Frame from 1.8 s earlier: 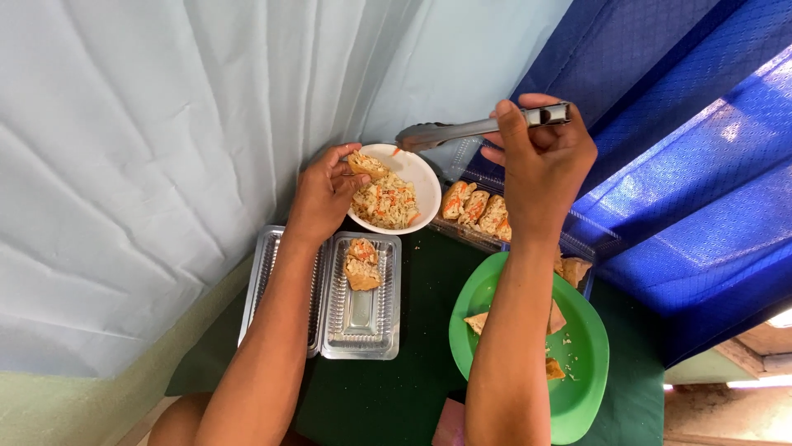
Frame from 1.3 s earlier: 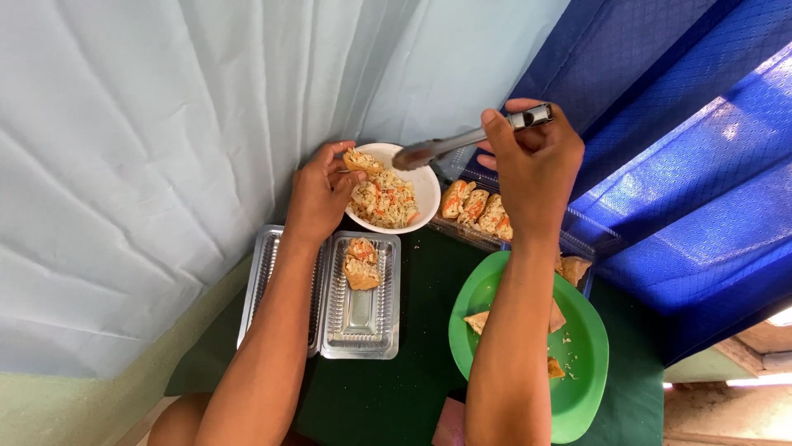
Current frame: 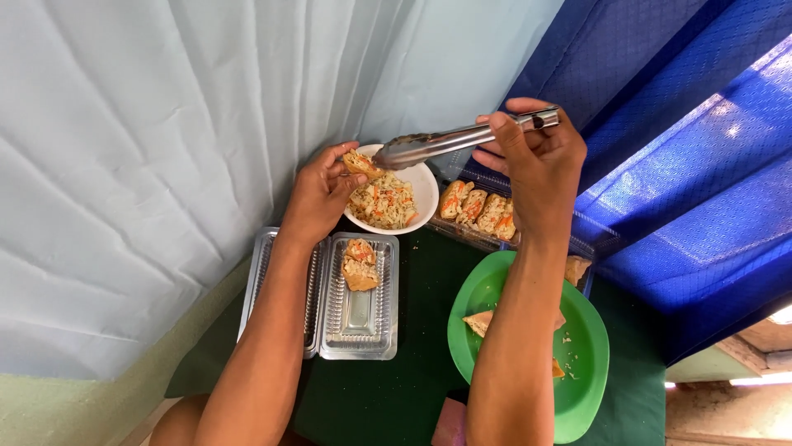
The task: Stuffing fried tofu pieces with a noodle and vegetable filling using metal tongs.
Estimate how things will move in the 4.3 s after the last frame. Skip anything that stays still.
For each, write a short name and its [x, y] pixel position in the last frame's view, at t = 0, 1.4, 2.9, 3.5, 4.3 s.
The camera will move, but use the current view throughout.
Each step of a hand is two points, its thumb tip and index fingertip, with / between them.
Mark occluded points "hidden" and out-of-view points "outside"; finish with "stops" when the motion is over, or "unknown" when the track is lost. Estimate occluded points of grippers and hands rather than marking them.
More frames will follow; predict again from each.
metal tongs: [463, 138] [451, 154] [462, 132] [454, 128] [461, 139]
right hand: [500, 111]/[513, 107] [472, 128]/[484, 133] [490, 103]/[506, 102] [504, 105]/[505, 111] [506, 116]/[506, 133]

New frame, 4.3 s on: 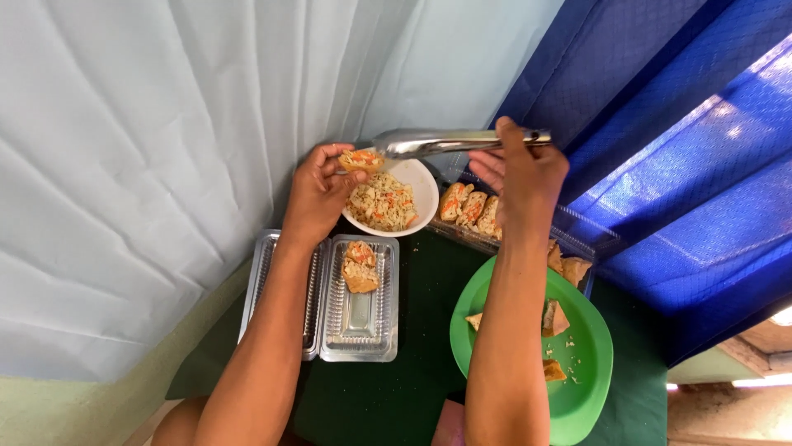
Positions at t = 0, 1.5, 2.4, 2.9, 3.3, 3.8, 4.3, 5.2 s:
metal tongs: [460, 141] [462, 136] [449, 154] [437, 156] [471, 142] [452, 136] [455, 135] [430, 151]
right hand: [505, 118]/[506, 135] [500, 109]/[510, 112] [465, 132]/[479, 133] [447, 134]/[459, 137] [505, 118]/[514, 119] [481, 108]/[498, 104] [504, 115]/[506, 121] [471, 128]/[478, 147]

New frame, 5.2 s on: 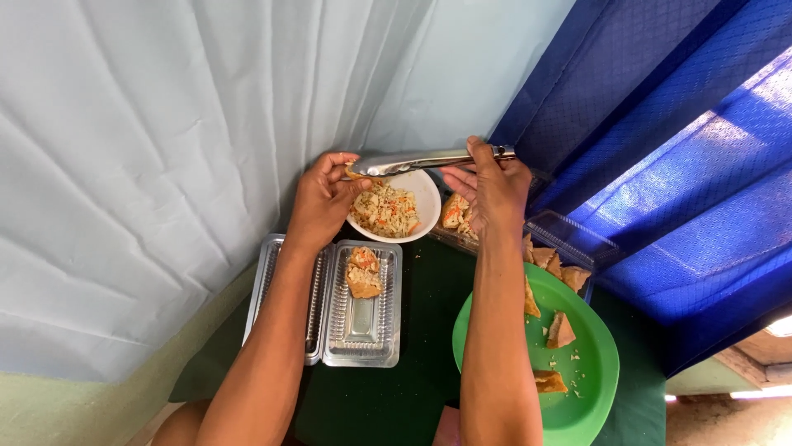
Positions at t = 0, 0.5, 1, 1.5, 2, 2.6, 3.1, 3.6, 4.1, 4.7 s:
metal tongs: [432, 159] [443, 160] [451, 145] [447, 144] [450, 143] [447, 147] [445, 146] [426, 154] [442, 158] [447, 166]
left hand: [368, 184]/[357, 159] [370, 183]/[358, 161] [370, 186]/[360, 149] [369, 188]/[347, 139] [365, 184]/[356, 140] [367, 185]/[358, 155] stops
right hand: [472, 137]/[478, 155] [481, 139]/[487, 155] [497, 120]/[501, 131] [491, 119]/[500, 127] [496, 119]/[504, 128] [491, 124]/[497, 132] [489, 125]/[493, 136] [467, 131]/[472, 150] [481, 137]/[485, 156] [466, 143]/[479, 146]

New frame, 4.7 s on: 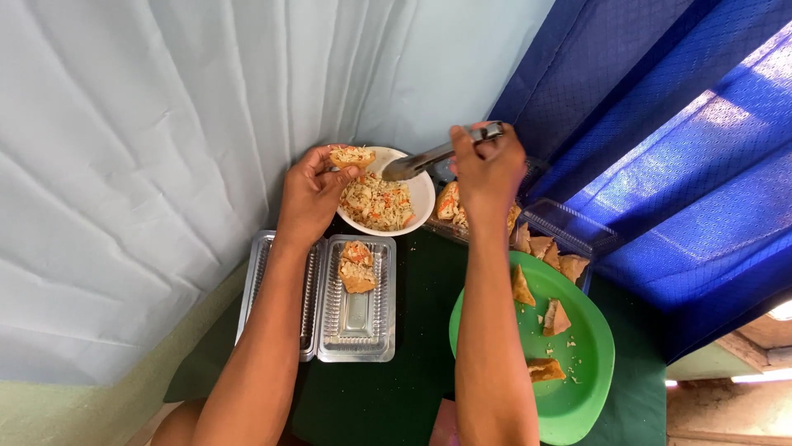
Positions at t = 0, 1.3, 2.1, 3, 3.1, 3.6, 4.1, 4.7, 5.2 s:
metal tongs: [441, 152] [439, 132] [438, 141] [442, 149] [444, 146] [454, 138] [432, 145] [449, 139] [464, 141]
stuffed fried tofu piece: [351, 157] [358, 163] [356, 167] [354, 167] [354, 168] [352, 162] [357, 169] [361, 168] [370, 171]
left hand: [358, 171]/[349, 150] [362, 177]/[350, 147] [359, 177]/[351, 153] [361, 178]/[351, 154] [360, 178]/[350, 154] [353, 175]/[350, 138] [360, 177]/[343, 148] [362, 181]/[341, 136] [375, 181]/[368, 157]
right hand: [459, 128]/[472, 131] [476, 103]/[488, 106] [482, 117]/[489, 127] [482, 123]/[489, 138] [484, 120]/[492, 134] [500, 114]/[503, 126] [474, 120]/[480, 133] [494, 114]/[498, 125] [510, 117]/[512, 128]

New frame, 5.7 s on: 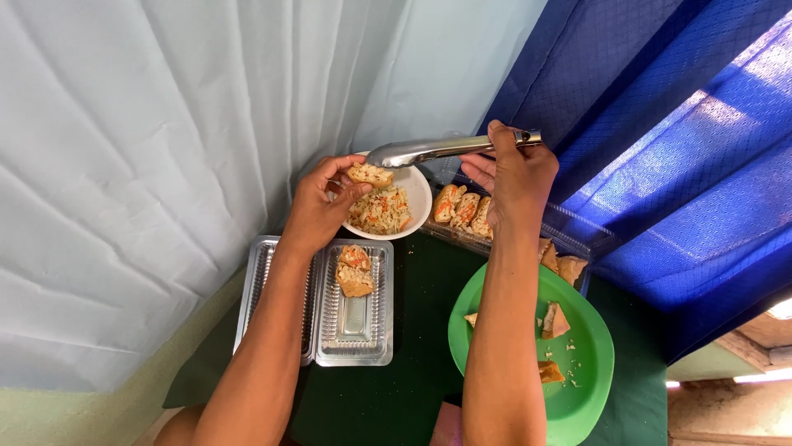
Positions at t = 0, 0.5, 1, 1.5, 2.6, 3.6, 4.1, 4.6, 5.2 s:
metal tongs: [453, 146] [457, 149] [444, 149] [430, 155] [439, 160] [447, 158] [454, 147] [464, 140] [455, 153]
stuffed fried tofu piece: [369, 175] [364, 175] [361, 174] [362, 179] [357, 182] [360, 181] [356, 179] [354, 173] [352, 172]
right hand: [496, 123]/[500, 133] [503, 129]/[504, 142] [488, 125]/[490, 142] [469, 127]/[477, 145] [478, 135]/[486, 149] [484, 132]/[491, 145] [480, 126]/[498, 114] [512, 109]/[519, 116] [495, 131]/[501, 142]

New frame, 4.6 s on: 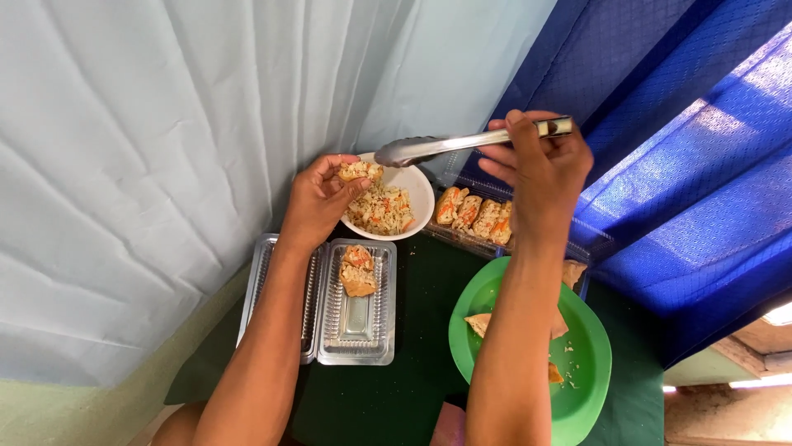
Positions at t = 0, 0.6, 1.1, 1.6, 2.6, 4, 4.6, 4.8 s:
metal tongs: [470, 141] [461, 154] [435, 162] [454, 160] [411, 171] [450, 157] [454, 157] [478, 148]
right hand: [519, 111]/[526, 118] [501, 132]/[506, 144] [456, 137]/[467, 143] [478, 137]/[487, 143] [421, 142]/[434, 145] [467, 132]/[478, 136] [480, 129]/[489, 132] [521, 124]/[525, 130]

